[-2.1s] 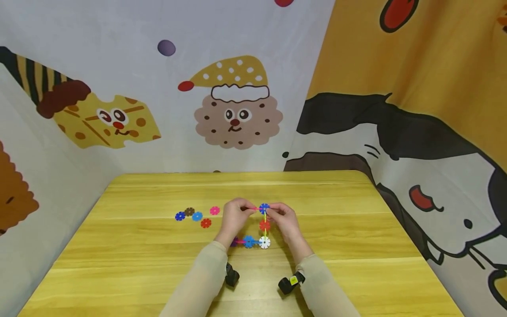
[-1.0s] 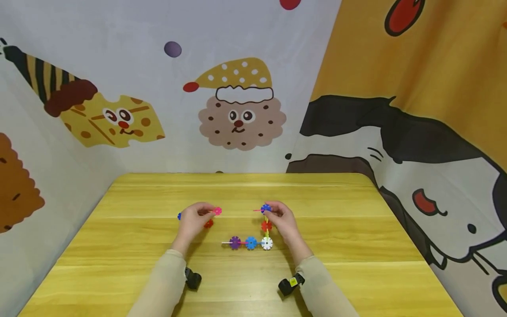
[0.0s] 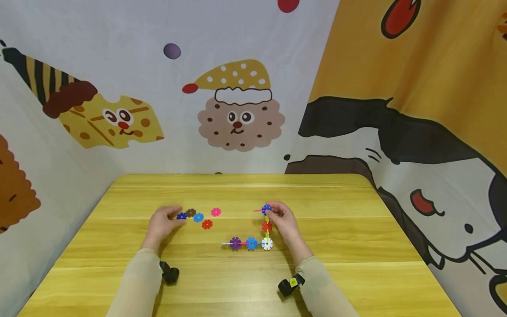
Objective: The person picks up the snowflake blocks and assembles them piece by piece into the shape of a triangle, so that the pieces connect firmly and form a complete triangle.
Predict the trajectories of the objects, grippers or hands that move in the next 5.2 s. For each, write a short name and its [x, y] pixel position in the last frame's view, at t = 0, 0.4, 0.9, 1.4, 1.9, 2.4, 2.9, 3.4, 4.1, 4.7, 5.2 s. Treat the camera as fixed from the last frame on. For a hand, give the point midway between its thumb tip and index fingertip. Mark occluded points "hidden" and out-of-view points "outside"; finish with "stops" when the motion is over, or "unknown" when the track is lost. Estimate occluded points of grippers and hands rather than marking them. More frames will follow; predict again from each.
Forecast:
brown snowflake block: [191, 212] [191, 212] [188, 209] [217, 206] [246, 210] [249, 210] [250, 209] [250, 209] [252, 209] stops
left hand: [184, 215] [191, 212] [189, 210] [217, 206] [246, 211] [250, 210] [251, 209] [251, 208] [253, 209] [253, 209] [247, 209]

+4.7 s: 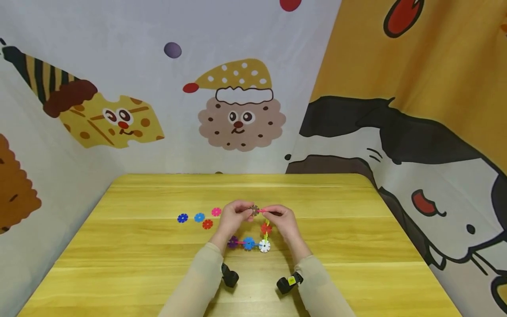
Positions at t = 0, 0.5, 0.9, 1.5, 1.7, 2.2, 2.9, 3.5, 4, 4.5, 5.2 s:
light blue snowflake block: [200, 217] [200, 217] [200, 217] [200, 218] [201, 219] [201, 219] [202, 218] [203, 215] [216, 213] [241, 211] [250, 208]
left hand: [254, 209] [247, 209] [214, 208] [202, 218] [202, 219] [203, 220] [205, 218] [207, 216] [219, 213] [242, 210] [250, 208]

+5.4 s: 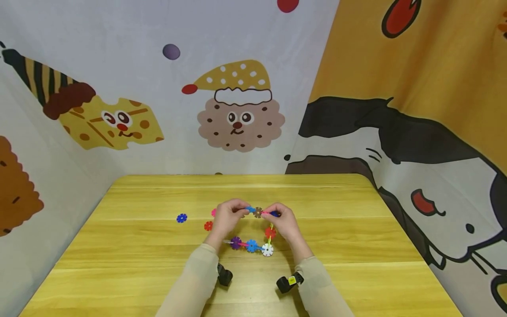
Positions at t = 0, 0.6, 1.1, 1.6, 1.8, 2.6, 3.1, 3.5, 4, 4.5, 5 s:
red snowflake block: [208, 225] [208, 225] [208, 225] [208, 225] [208, 225] [208, 225] [209, 226] [210, 226] [211, 225] [224, 217] [241, 209]
left hand: [251, 210] [251, 212] [253, 214] [250, 214] [239, 213] [210, 225] [211, 226] [210, 227] [212, 226] [224, 218] [241, 210]

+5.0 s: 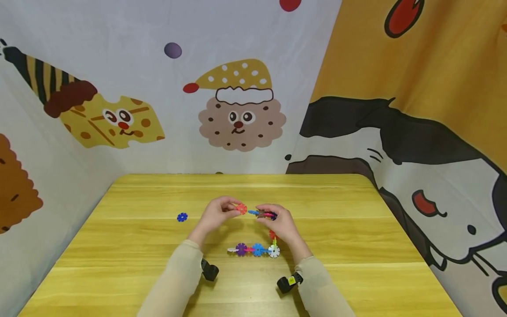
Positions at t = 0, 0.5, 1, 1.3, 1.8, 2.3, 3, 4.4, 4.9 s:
red snowflake block: [242, 209] [245, 210] [246, 212] [246, 211] [247, 211] [248, 210] [252, 211] stops
left hand: [241, 210] [244, 209] [245, 210] [245, 210] [245, 210] [247, 209] [247, 209] [218, 214] [218, 214]

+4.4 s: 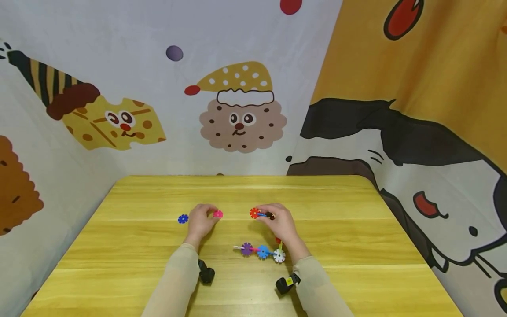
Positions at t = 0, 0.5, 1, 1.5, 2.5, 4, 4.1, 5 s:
pink snowflake block: [218, 214] [218, 215] [222, 214] [243, 209] [250, 212] stops
left hand: [219, 215] [219, 216] [224, 214] [243, 209] [248, 212] [246, 208] [242, 207] [182, 214]

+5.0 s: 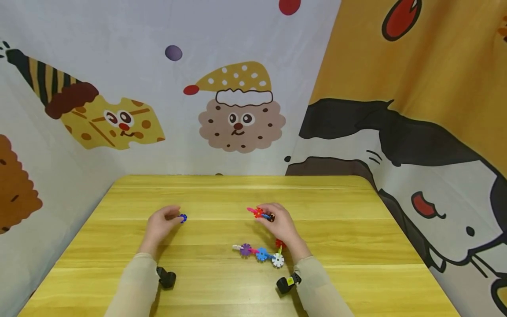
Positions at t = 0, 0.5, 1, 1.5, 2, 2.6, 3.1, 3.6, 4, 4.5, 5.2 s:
dark blue snowflake block: [183, 217] [182, 218] [182, 218] [182, 219] [195, 221] [235, 211] [243, 208] stops
left hand: [181, 213] [180, 220] [181, 220] [181, 220] [195, 220] [234, 210] [242, 207] [244, 209] [245, 210] [243, 210] [246, 206]

